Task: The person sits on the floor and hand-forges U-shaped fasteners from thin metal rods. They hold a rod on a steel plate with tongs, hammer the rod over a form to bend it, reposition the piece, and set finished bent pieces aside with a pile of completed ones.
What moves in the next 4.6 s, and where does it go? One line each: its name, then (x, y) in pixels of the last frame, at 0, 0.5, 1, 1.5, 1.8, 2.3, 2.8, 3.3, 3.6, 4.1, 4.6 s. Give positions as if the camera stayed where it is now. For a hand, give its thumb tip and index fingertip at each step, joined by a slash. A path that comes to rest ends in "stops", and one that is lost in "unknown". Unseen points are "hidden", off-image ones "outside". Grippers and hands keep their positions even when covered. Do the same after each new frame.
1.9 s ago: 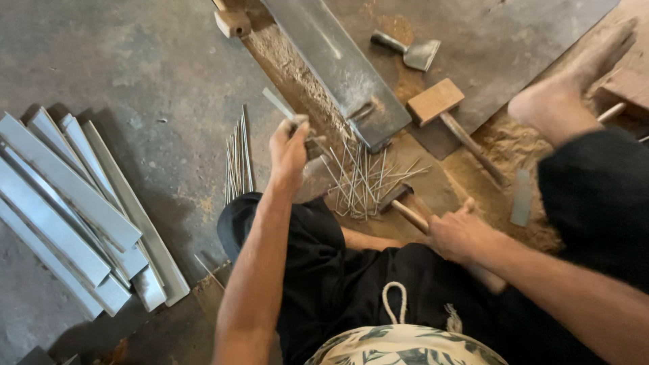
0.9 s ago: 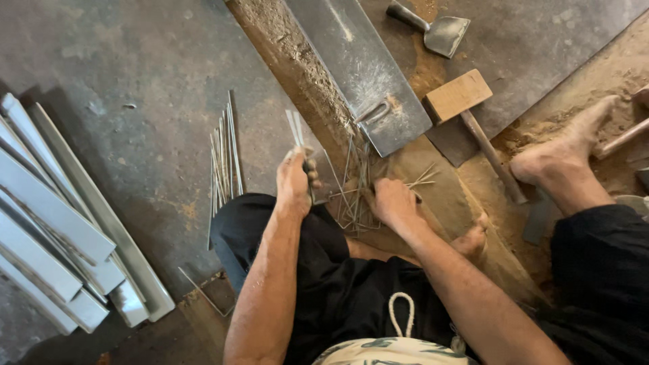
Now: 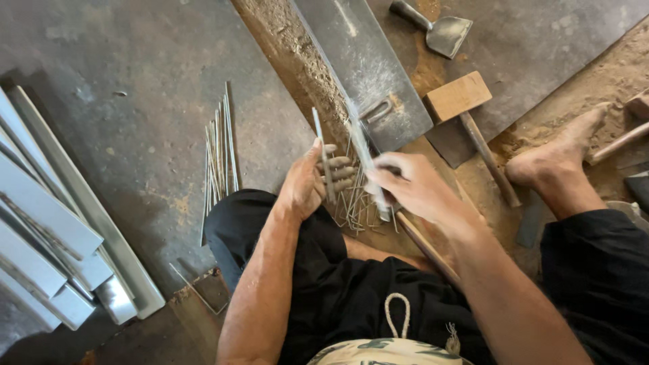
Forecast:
bundle of bent metal rods: (323, 157) (282, 145) (288, 143) (288, 145) (318, 149) (292, 145) (326, 166) (294, 136) (324, 147) (292, 155) (306, 166)
left hand: (314, 148)/(331, 153) (282, 136)/(292, 139) (290, 136)/(300, 139) (287, 135)/(298, 139) (313, 140)/(331, 147) (289, 135)/(300, 140) (330, 152)/(343, 156) (304, 151)/(308, 160) (328, 160)/(327, 163) (291, 149)/(305, 149) (312, 152)/(321, 155)
right hand: (379, 172)/(377, 179) (352, 198)/(357, 191) (396, 198)/(393, 193) (384, 214)/(392, 208) (369, 179)/(374, 182) (386, 193)/(377, 185) (406, 159)/(404, 149) (393, 183)/(386, 173) (387, 182)/(374, 170) (377, 190)/(370, 184) (376, 190)/(359, 181)

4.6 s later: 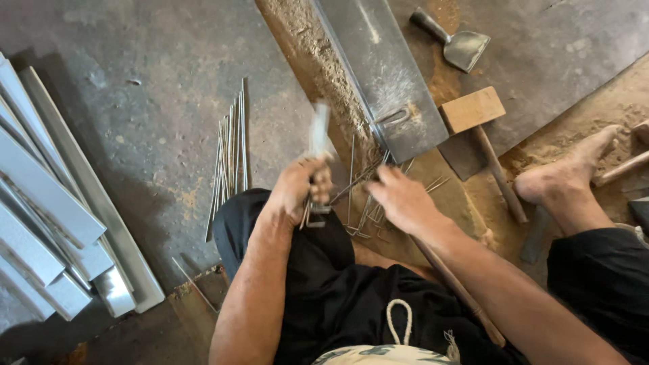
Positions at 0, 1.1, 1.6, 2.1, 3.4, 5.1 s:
bundle of bent metal rods: (317, 167) (339, 173) (302, 153) (333, 168) (311, 155) (350, 200)
left hand: (324, 154)/(333, 158) (340, 152)/(353, 172) (300, 145)/(312, 148) (336, 154)/(346, 170) (314, 138)/(327, 145) (356, 241)/(357, 242)
right hand: (384, 197)/(368, 186) (398, 179)/(396, 179) (382, 203)/(370, 193) (394, 177)/(387, 179) (375, 180)/(373, 177) (487, 172)/(486, 143)

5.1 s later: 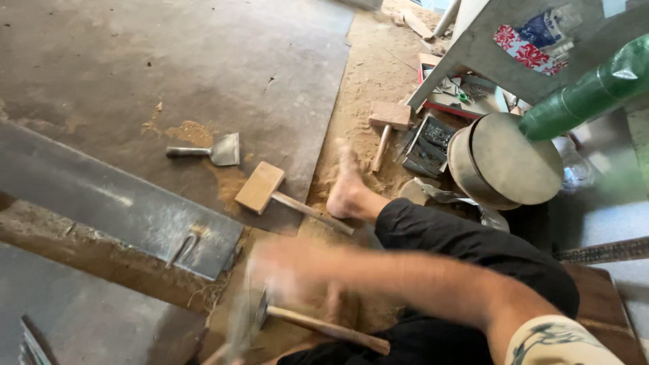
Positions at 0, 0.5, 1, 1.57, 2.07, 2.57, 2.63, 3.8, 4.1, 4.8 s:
steel hammer with wooden handle: (312, 324) (312, 324) (312, 324) (312, 324) (312, 324) (312, 324) (312, 324) (246, 217) (253, 239) (278, 251)
bundle of bent metal rods: (243, 314) hidden hidden (235, 246) (388, 130) hidden hidden hidden hidden (374, 160)
reddish wooden block mallet: (388, 123) (389, 128) (260, 127) stops
thin metal rod: hidden hidden hidden hidden hidden hidden hidden hidden outside (195, 229)
right hand: (299, 223)/(285, 202) (372, 155)/(389, 144) (254, 265)/(215, 249) (270, 260)/(273, 253) (381, 141)/(387, 142) (317, 198)/(325, 189) (316, 221)/(323, 212) (284, 248)/(295, 247) (297, 262)/(305, 255) (302, 278)/(317, 275)

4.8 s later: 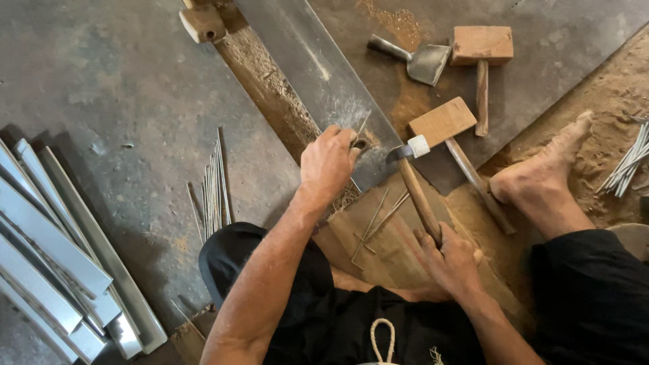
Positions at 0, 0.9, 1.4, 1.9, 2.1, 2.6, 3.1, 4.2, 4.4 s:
steel hammer with wooden handle: (419, 198) (396, 202) (393, 202) (417, 193) (388, 193) (426, 194) (410, 188) (394, 177) (427, 167)
thin metal rod: (359, 132) (339, 131) (343, 126) (345, 127) (339, 114) (341, 132) (345, 137) (327, 114) (337, 125)
left hand: (360, 152)/(354, 144) (341, 119)/(336, 121) (347, 117)/(341, 119) (348, 116)/(342, 120) (350, 115)/(344, 118) (344, 121)/(335, 122) (335, 118)/(332, 120) (337, 112)/(331, 118) (337, 111)/(331, 118)
right hand: (421, 234)/(434, 239) (404, 236)/(408, 237) (399, 241)/(402, 242) (413, 236)/(421, 230) (397, 236)/(407, 234) (422, 243)/(423, 252) (419, 230)/(424, 233) (413, 209)/(423, 209) (427, 206)/(432, 203)

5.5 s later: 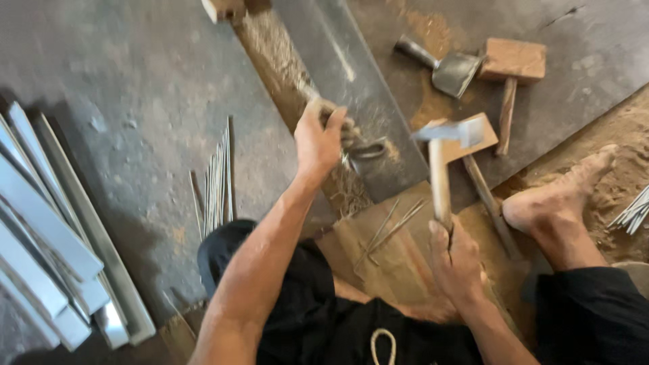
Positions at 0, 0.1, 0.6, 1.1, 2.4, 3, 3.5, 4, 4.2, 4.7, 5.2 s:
steel hammer with wooden handle: (440, 182) (425, 193) (398, 189) (426, 190) (411, 204) (398, 189) (421, 187) (406, 191) (418, 185) (398, 185) (423, 184)
thin metal rod: (330, 117) (337, 120) (357, 110) (352, 115) (354, 122) (355, 126) (356, 125) (358, 126) (358, 125) (362, 121) (314, 161)
left hand: (346, 110)/(342, 114) (343, 110)/(339, 115) (366, 112)/(359, 117) (359, 111)/(352, 115) (353, 108)/(349, 112) (355, 112)/(348, 115) (358, 110)/(350, 115) (361, 112)/(352, 115) (361, 113)/(351, 115) (366, 115)/(356, 116) (309, 144)/(308, 147)
right hand: (434, 227)/(435, 225) (431, 233)/(432, 231) (407, 231)/(413, 232) (423, 231)/(429, 231) (414, 242)/(424, 246) (410, 229)/(421, 235) (418, 229)/(429, 230) (417, 227)/(424, 223) (415, 224)/(424, 223) (410, 225)/(415, 223) (423, 221)/(433, 226)

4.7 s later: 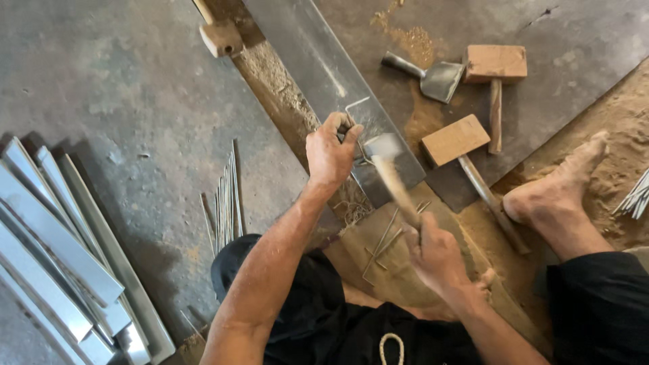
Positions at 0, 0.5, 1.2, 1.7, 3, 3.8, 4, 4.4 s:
steel hammer with wooden handle: (398, 190) (424, 187) (402, 191) (393, 190) (436, 178) (416, 203) (417, 202) (402, 187)
thin metal rod: (355, 132) (314, 173) (350, 134) (352, 128) (309, 214) stops
thin L-shaped metal rod: (193, 326) (193, 326) (193, 326) (193, 326) hidden (334, 133) (343, 131) (347, 135)
left hand: (360, 126)/(351, 128) (309, 158)/(308, 161) (357, 122)/(348, 123) (362, 124)/(351, 127) (200, 346)/(211, 330) (331, 123)/(332, 124) (345, 125)/(341, 125) (351, 129)/(344, 135)
right hand: (413, 227)/(418, 225) (426, 223)/(437, 228) (408, 228)/(414, 230) (403, 228)/(412, 230) (435, 230)/(440, 219) (421, 238)/(431, 240) (424, 239)/(435, 242) (416, 225)/(421, 229)

